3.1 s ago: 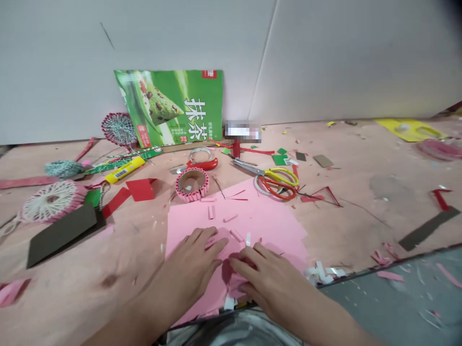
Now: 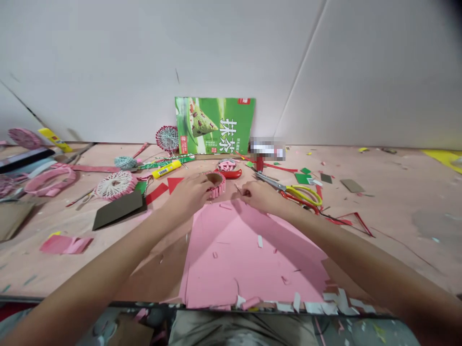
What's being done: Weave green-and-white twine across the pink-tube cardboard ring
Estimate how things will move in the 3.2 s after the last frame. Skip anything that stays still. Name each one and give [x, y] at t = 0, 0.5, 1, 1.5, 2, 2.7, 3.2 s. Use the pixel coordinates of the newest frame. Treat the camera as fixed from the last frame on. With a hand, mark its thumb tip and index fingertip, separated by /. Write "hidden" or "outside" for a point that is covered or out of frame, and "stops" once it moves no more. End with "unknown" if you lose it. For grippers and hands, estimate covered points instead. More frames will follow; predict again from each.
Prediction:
pink-tube cardboard ring: [214, 185] [198, 206] [193, 231] [193, 232] [230, 212] [234, 203] [246, 208]
left hand: [210, 191]/[217, 191] [194, 221]/[202, 214] [188, 248]/[191, 242] [182, 261]/[192, 239] [219, 230]/[229, 210] [233, 211]/[228, 184] [234, 218]/[231, 194]
right hand: [243, 197]/[247, 202] [248, 191]/[248, 191] [227, 203]/[228, 207] [215, 211]/[206, 210] [231, 240]/[233, 183] [243, 212]/[243, 182] [249, 206]/[246, 182]

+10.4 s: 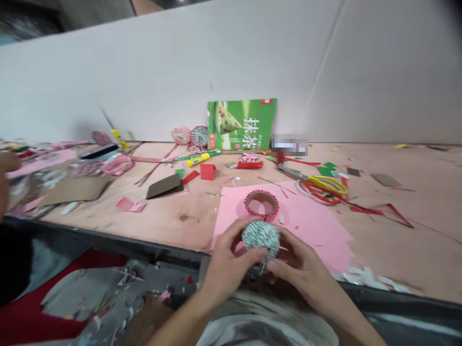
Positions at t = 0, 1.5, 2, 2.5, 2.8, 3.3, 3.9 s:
pink-tube cardboard ring: [261, 205] hidden hidden [229, 196] [232, 197] [238, 194] [238, 194]
green-and-white twine ball: [261, 240] [361, 210] [357, 208] [360, 213] [361, 213] [292, 226] [281, 233]
right hand: [262, 259]/[255, 229] [354, 225]/[348, 213] [359, 245]/[346, 230] [366, 223]/[363, 208] [356, 219]/[359, 208] [288, 244]/[293, 215] [288, 242]/[285, 223]

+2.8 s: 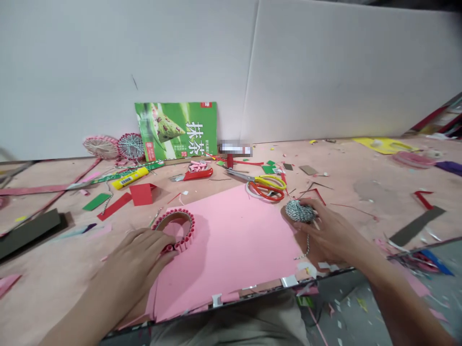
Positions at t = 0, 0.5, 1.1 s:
green-and-white twine ball: [300, 211] [241, 260] [231, 271]
left hand: [170, 252]/[178, 249] [242, 280]/[237, 240] [225, 277]/[224, 241]
right hand: [298, 218]/[298, 206] [241, 283]/[241, 243] [241, 280]/[236, 252]

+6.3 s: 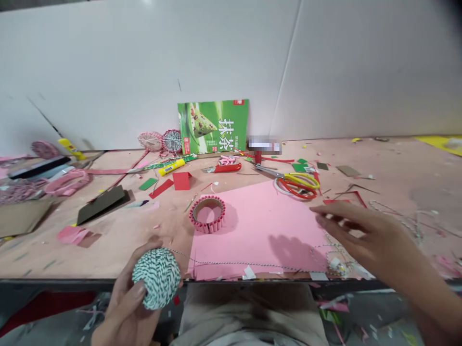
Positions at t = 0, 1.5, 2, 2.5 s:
green-and-white twine ball: [157, 278] hidden hidden [202, 283]

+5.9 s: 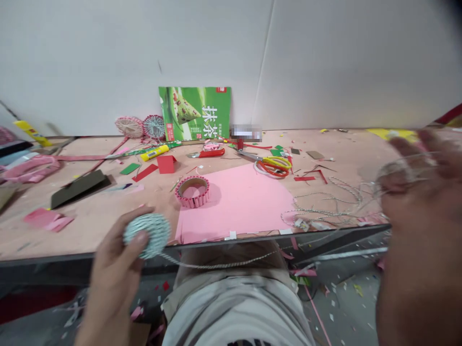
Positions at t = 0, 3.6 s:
right hand: [390, 155]/[378, 141] [324, 123]/[326, 118]

